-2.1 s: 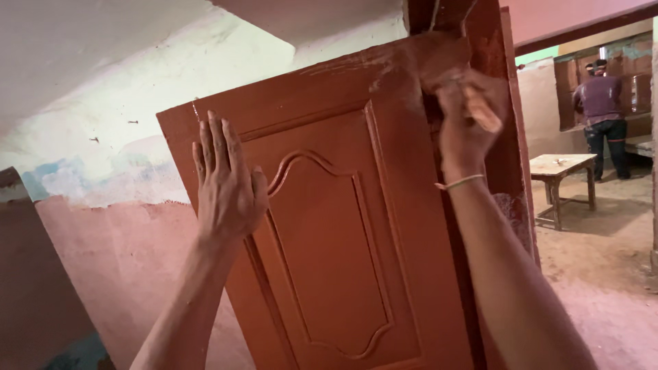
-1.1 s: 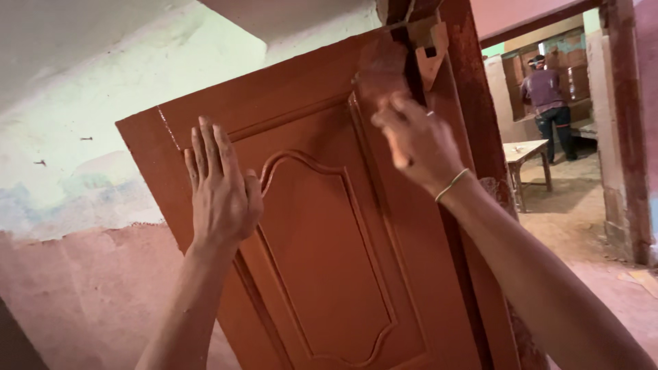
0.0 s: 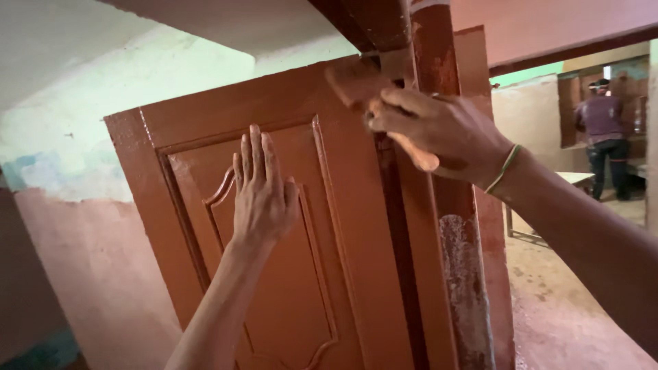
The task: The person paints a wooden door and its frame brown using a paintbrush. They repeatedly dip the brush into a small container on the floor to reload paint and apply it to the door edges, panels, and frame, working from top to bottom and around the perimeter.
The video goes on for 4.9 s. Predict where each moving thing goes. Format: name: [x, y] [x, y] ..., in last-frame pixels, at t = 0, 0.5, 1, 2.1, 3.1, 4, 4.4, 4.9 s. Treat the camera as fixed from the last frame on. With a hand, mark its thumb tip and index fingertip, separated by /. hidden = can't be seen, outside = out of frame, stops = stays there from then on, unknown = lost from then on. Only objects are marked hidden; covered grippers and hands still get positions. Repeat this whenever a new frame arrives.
wooden-handled paintbrush: [378, 109] [391, 137] [411, 212] [338, 117] [357, 169] [450, 163] [501, 92] [449, 157]
left hand: [286, 177]/[261, 135] [283, 183]/[260, 141] [288, 181]/[265, 136] [268, 187]/[245, 145] [285, 185]/[264, 141] [339, 167]/[319, 120] [346, 168]/[327, 123] [344, 159]/[324, 116]
right hand: [396, 134]/[378, 127] [398, 148]/[399, 140] [410, 222]/[413, 223] [334, 130]/[346, 123] [380, 184]/[361, 182] [454, 169]/[452, 162] [498, 102]/[501, 99] [454, 160]/[462, 156]

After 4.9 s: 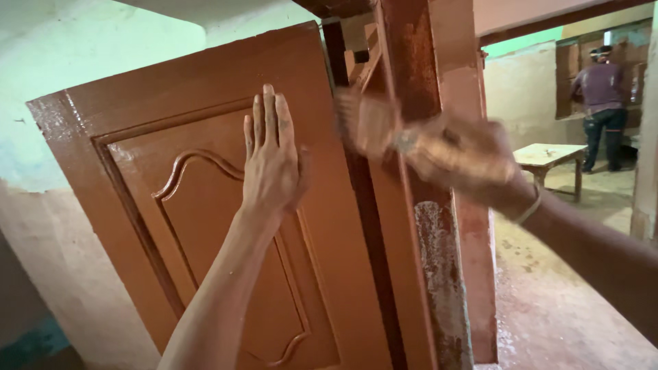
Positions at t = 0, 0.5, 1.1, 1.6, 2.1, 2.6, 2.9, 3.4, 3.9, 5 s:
wooden-handled paintbrush: [409, 142] [427, 131] [408, 152] [453, 75] [429, 84] [415, 171] [454, 79] [403, 180] [433, 81] [458, 141]
left hand: [301, 143]/[275, 96] [292, 148]/[268, 98] [294, 147]/[271, 99] [294, 148]/[268, 98] [303, 146]/[279, 96] [311, 154]/[289, 103] [313, 143]/[290, 91] [296, 150]/[267, 92] [311, 133]/[289, 68] [319, 131]/[300, 63]
right hand: [415, 145]/[423, 140] [431, 130]/[451, 131] [411, 142]/[420, 139] [445, 85]/[456, 81] [437, 95]/[455, 88] [416, 173]/[427, 164] [451, 90]/[464, 89] [409, 176]/[415, 169] [438, 90]/[441, 87] [459, 150]/[455, 149]

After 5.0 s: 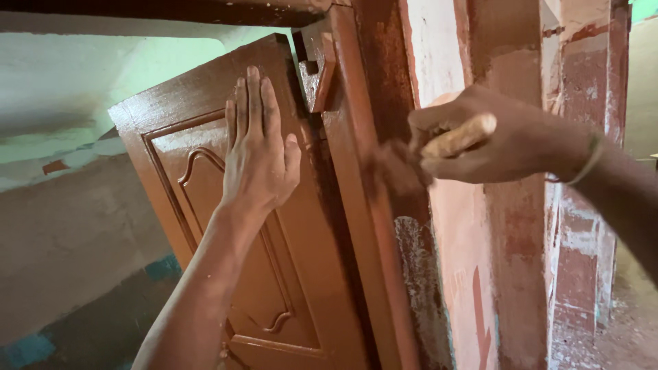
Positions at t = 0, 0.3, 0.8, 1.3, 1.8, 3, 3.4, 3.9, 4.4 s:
wooden-handled paintbrush: [424, 154] [393, 87] [379, 216] [431, 78] [368, 183] [364, 146] [389, 205] [372, 212] [369, 230]
left hand: [288, 137]/[260, 77] [290, 139]/[262, 81] [289, 146]/[261, 89] [282, 152]/[256, 100] [277, 169]/[253, 120] [268, 177]/[242, 127] [271, 179]/[245, 126] [272, 186]/[246, 135] [300, 189]/[279, 143]
right hand: [422, 165]/[421, 162] [396, 96]/[399, 92] [375, 208]/[373, 202] [429, 80]/[442, 82] [367, 192]/[366, 183] [369, 167]/[377, 160] [383, 207]/[389, 206] [377, 210]/[378, 210] [376, 243]/[377, 228]

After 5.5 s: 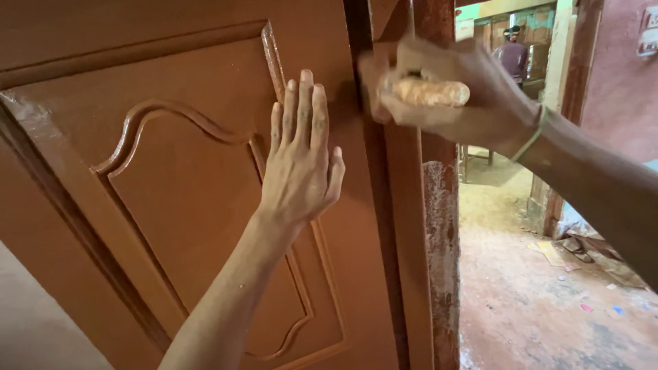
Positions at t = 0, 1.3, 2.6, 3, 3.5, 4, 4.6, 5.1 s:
wooden-handled paintbrush: [396, 88] [411, 286] [412, 297] [361, 306] [311, 325] outside [151, 327] [129, 360]
left hand: [330, 149]/[311, 85] [349, 224]/[330, 172] [357, 349]/[323, 314] outside/[284, 358] outside/[205, 353] outside/[158, 357] outside/[123, 368] outside
right hand: [394, 105]/[410, 94] [413, 307]/[421, 307] [434, 314]/[391, 304] [397, 340]/[355, 329] [332, 350]/[300, 343] outside outside/[162, 364] outside

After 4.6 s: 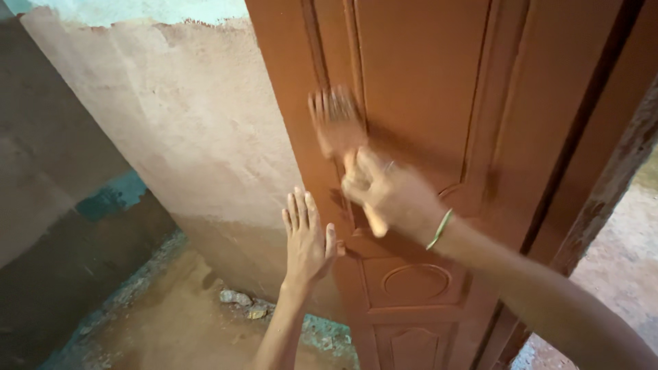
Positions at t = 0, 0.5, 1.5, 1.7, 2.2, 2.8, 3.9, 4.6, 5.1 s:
wooden-handled paintbrush: [350, 159] [333, 180] [473, 152] [471, 234] [577, 185] [551, 301] [651, 216] [522, 329] [515, 248]
left hand: [330, 226]/[305, 194] [304, 230]/[280, 198] [369, 224]/[349, 186] [399, 225]/[381, 187] [465, 222]/[447, 182] [479, 241]/[460, 204] [509, 250]/[485, 215] [450, 270]/[427, 239] [435, 280]/[414, 247]
right hand: [368, 206]/[358, 188] [345, 195]/[332, 188] [472, 201]/[464, 186] [483, 272]/[464, 254] [582, 217]/[569, 205] [549, 311]/[530, 300] [643, 239]/[640, 228] [519, 325]/[505, 306] [501, 265]/[508, 252]

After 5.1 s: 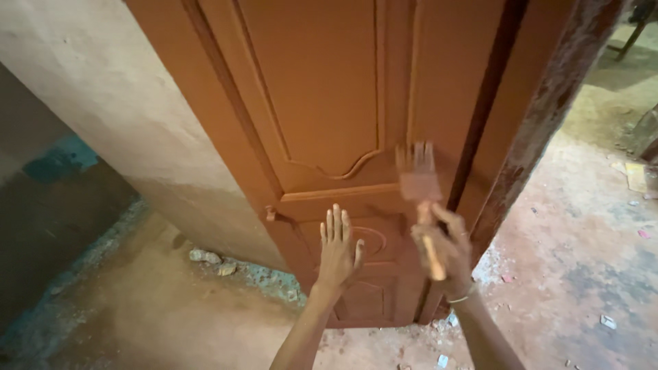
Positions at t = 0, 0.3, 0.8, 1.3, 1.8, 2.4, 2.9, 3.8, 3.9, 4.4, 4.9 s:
wooden-handled paintbrush: [425, 211] [379, 295] [304, 267] [443, 269] [322, 286] [389, 277] [366, 287] [401, 309] [428, 315] [334, 330] [391, 310]
left hand: [361, 240]/[343, 209] [330, 255]/[311, 226] [281, 262]/[260, 235] [304, 255]/[286, 228] [287, 282]/[265, 257] [307, 277]/[290, 252] [293, 279]/[277, 257] [314, 286]/[300, 267] [319, 288]/[305, 268] [315, 302]/[301, 284] [337, 313]/[325, 296]
right hand: [411, 227]/[418, 214] [374, 290]/[372, 278] [304, 253]/[304, 247] [424, 258]/[431, 254] [310, 284]/[311, 273] [358, 280]/[363, 277] [354, 291]/[355, 292] [397, 309]/[391, 305] [414, 310]/[412, 307] [337, 333]/[338, 337] [388, 323]/[387, 317]

